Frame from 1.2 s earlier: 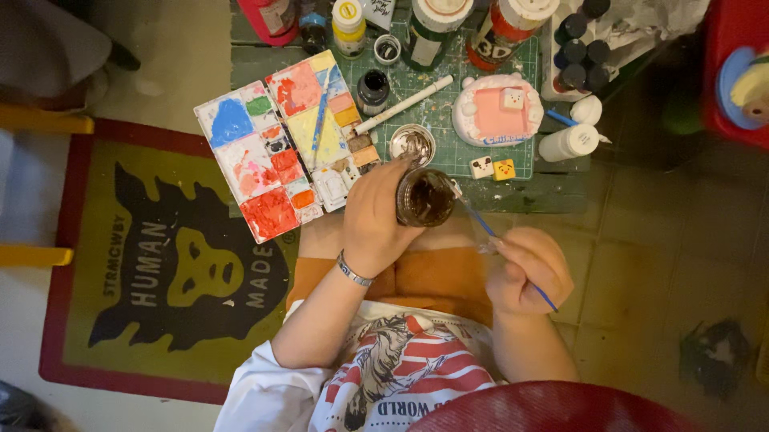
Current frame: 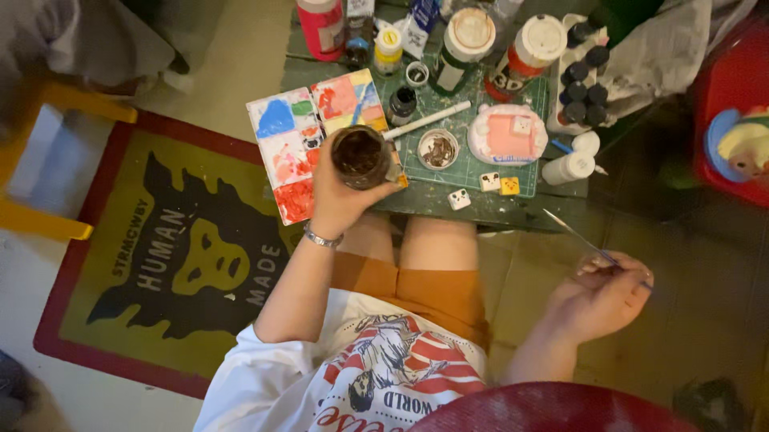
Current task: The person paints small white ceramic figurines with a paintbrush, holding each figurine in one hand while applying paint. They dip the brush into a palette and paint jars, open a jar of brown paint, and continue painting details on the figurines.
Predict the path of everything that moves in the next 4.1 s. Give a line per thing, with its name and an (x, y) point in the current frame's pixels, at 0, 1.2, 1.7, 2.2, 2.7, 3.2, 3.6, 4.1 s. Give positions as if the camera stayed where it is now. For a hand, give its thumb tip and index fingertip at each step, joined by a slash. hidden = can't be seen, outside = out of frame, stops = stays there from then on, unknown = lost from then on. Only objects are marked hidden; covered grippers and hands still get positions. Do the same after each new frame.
glass jar of brown paint: (362, 158) (445, 134) stops
thin blue-handled paintbrush: (598, 251) (561, 235) (535, 225) (521, 224) (521, 234) (509, 234) stops
small white square figurine with painted face: (459, 199) (459, 199) (457, 191) (443, 193) (445, 195) stops
left hand: (397, 186)/(354, 132) (461, 223)/(445, 191) (459, 210)/(451, 189) (443, 211)/(438, 189) (443, 218)/(437, 194) stops
right hand: (640, 274)/(621, 271) (605, 253)/(576, 241) (561, 221)/(562, 214) (531, 224)/(519, 228) (529, 232)/(512, 234) (512, 234)/(498, 234) stops

